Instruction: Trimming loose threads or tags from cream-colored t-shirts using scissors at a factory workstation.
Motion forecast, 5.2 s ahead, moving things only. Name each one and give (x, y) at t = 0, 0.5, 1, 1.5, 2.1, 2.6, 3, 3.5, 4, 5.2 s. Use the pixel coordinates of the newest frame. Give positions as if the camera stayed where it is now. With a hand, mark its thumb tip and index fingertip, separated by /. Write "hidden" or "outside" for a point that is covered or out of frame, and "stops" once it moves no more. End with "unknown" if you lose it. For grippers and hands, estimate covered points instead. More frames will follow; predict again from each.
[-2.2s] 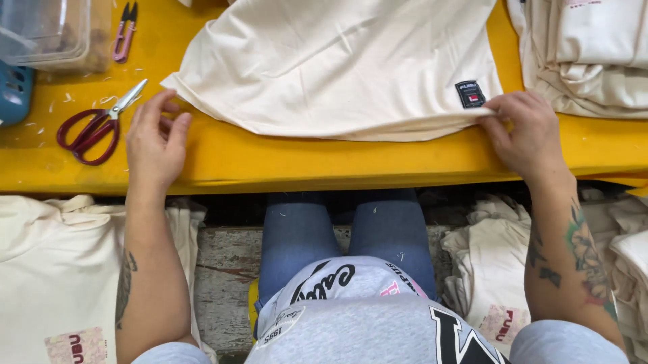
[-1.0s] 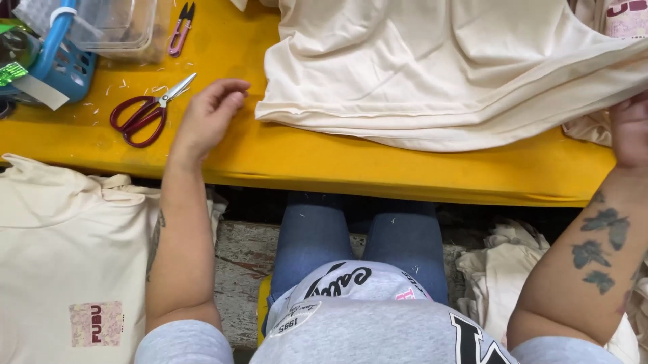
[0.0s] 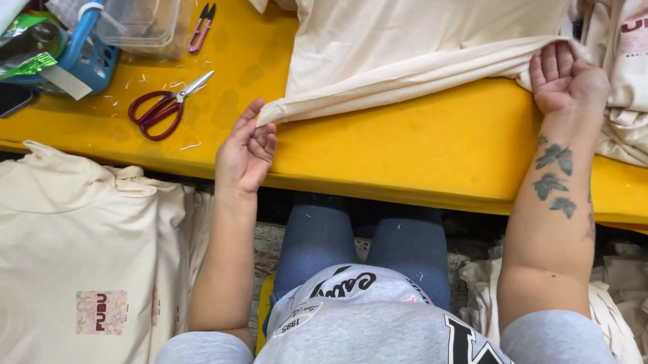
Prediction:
red-handled scissors: (170, 105) (170, 105) (170, 105) (180, 100) (228, 107) (271, 118) (266, 125) (267, 130) (263, 128) (271, 120)
left hand: (257, 121)/(258, 103) (260, 131)/(269, 112) (265, 132)/(274, 113) (175, 113)/(165, 98) (226, 141)/(216, 125) (248, 141)/(267, 98) (239, 146)/(259, 106) (239, 151)/(258, 116) (232, 148)/(252, 119) (246, 140)/(262, 113)
right hand: (580, 62)/(565, 39) (449, 80)/(440, 76) (322, 115)/(318, 108) (309, 123)/(316, 106) (313, 116)/(325, 102) (309, 120)/(323, 106) (309, 121)/(319, 108) (307, 124)/(315, 113) (306, 123)/(314, 112) (313, 112)/(320, 104)

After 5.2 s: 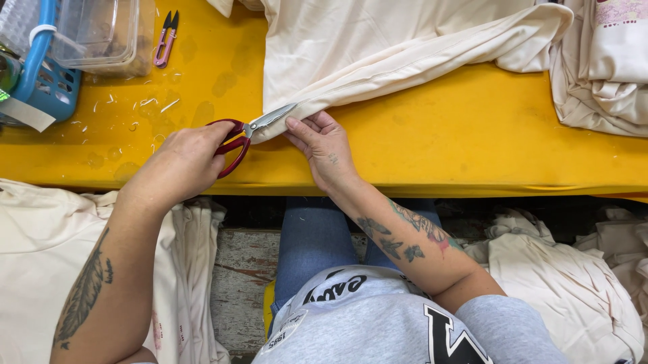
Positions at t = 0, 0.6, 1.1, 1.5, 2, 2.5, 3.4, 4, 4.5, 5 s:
cream t-shirt with black label: (395, 40) (394, 39) (391, 43) (391, 45) (392, 46) (391, 46) (390, 48) stops
red-handled scissors: (244, 131) (277, 118) (246, 136) (240, 144) (249, 137) (249, 134) (254, 131) (271, 132) stops
left hand: (219, 157)/(232, 126) (265, 142)/(266, 118) (225, 166)/(234, 124) (216, 169)/(228, 132) (229, 160)/(241, 123) (228, 157)/(239, 127) (237, 155)/(245, 125) (249, 157)/(264, 122) (248, 155)/(264, 123) (244, 152)/(259, 127)
right hand: (285, 120)/(292, 111) (298, 114)/(298, 107) (302, 121)/(310, 107) (301, 124)/(309, 109) (299, 128)/(307, 112) (297, 128)/(303, 112) (314, 123)/(321, 110) (311, 130)/(320, 116) (310, 130)/(317, 118) (315, 125)/(321, 114)

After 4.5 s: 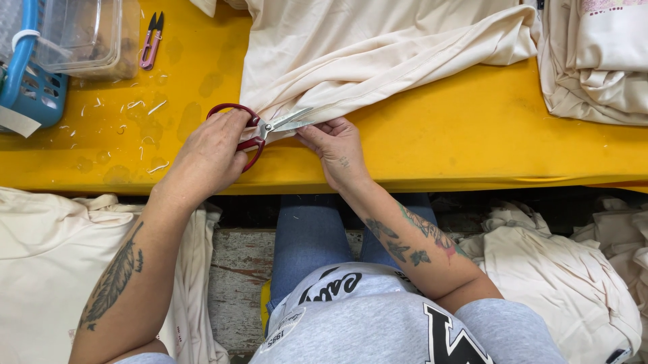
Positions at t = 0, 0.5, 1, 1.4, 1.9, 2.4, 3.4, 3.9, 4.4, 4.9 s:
red-handled scissors: (259, 129) (258, 128) (267, 124) (272, 121) (274, 120) (288, 114) (286, 114) (289, 115) (300, 106) (269, 110)
left hand: (236, 153)/(250, 120) (231, 150)/(245, 125) (245, 148)/(257, 113) (246, 144)/(259, 115) (248, 141)/(262, 111) (262, 139)/(276, 106) (260, 136)/(276, 102) (261, 135)/(277, 109) (282, 133)/(293, 99) (263, 131)/(262, 106)
right hand: (297, 127)/(304, 114) (301, 122)/(308, 110) (312, 117)/(319, 105) (310, 118)/(318, 107) (336, 101)/(343, 93) (331, 110)/(338, 102) (329, 112)/(336, 103) (327, 114)/(333, 104) (325, 113)/(331, 103) (364, 90)/(361, 88)

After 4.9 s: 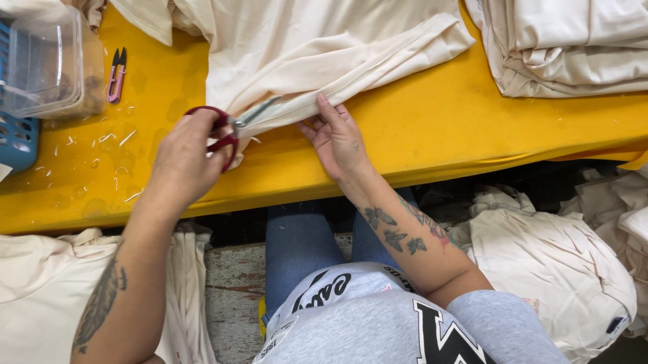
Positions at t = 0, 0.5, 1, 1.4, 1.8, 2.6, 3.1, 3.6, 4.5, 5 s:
cream t-shirt with black label: (324, 51) (300, 58) stops
red-handled scissors: (231, 126) (188, 126) (255, 115) (271, 114) (273, 113) (273, 110) (279, 109) (283, 108) (289, 101) (291, 103)
left hand: (228, 147)/(223, 124) (179, 148)/(175, 123) (237, 142)/(243, 105) (251, 138)/(262, 103) (248, 138)/(260, 106) (250, 132)/(260, 110) (260, 132)/(269, 99) (263, 131)/(272, 103) (267, 124)/(277, 95) (267, 126)/(277, 103)
right hand: (319, 96)/(316, 94) (323, 94)/(326, 86) (313, 105)/(321, 93) (312, 107)/(318, 95) (311, 107)/(318, 96) (331, 91)/(338, 79) (327, 96)/(335, 83) (324, 99)/(332, 87) (332, 92)/(339, 79) (335, 88)/(340, 77)

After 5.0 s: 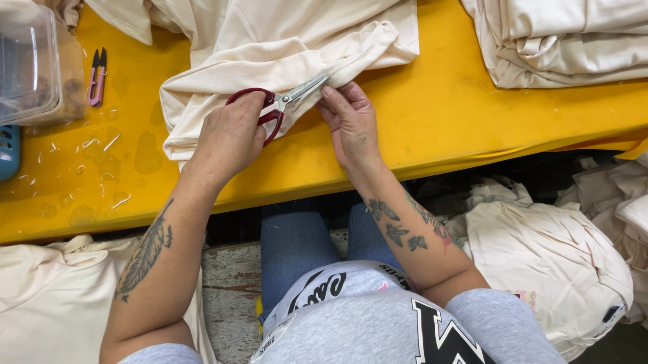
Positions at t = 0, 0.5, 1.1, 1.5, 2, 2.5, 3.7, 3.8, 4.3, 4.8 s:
red-handled scissors: (278, 103) (278, 102) (282, 98) (282, 99) (283, 96) (286, 81) (268, 105) stops
left hand: (255, 128)/(265, 103) (255, 126)/(263, 93) (257, 122)/(268, 90) (256, 123)/(266, 95) (258, 119)/(269, 89) (279, 113)/(282, 80) (246, 131)/(258, 98) (247, 130)/(258, 98) (250, 127)/(263, 96) (248, 126)/(258, 102)
right hand: (323, 86)/(328, 75) (329, 85)/(334, 72) (321, 89)/(328, 77) (320, 88)/(328, 74) (317, 89)/(327, 72) (321, 91)/(330, 71) (319, 94)/(329, 81) (319, 93)/(328, 82) (315, 94)/(322, 83) (313, 94)/(320, 81)

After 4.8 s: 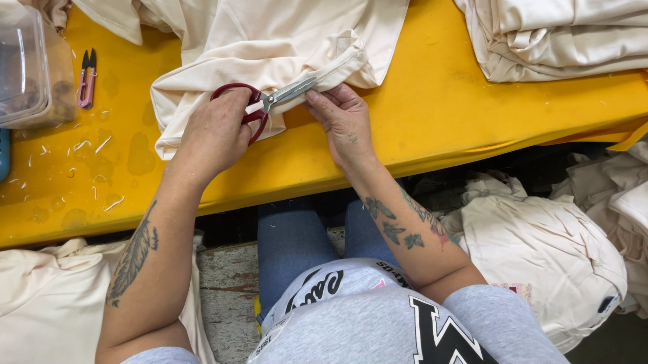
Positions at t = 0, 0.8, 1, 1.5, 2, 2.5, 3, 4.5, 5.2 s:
cream t-shirt with black label: (279, 55) (279, 52) (277, 52) (275, 55) (276, 55) (275, 56) (274, 54) (307, 62) (305, 69)
red-handled scissors: (263, 103) (280, 93) (265, 100) (264, 105) (275, 107) (277, 105) (287, 106) (203, 226) (209, 169)
left hand: (241, 126)/(251, 102) (274, 110)/(272, 93) (258, 119)/(257, 100) (255, 129)/(255, 101) (265, 131)/(264, 103) (260, 130)/(265, 105) (304, 125)/(288, 109) (240, 236)/(232, 221) (237, 186)/(226, 168)
right hand: (306, 93)/(312, 80) (311, 93)/(314, 82) (336, 80)/(332, 73) (329, 88)/(326, 78) (322, 94)/(320, 85) (323, 95)/(322, 87) (319, 110)/(314, 94) outside (297, 149)/(289, 145)

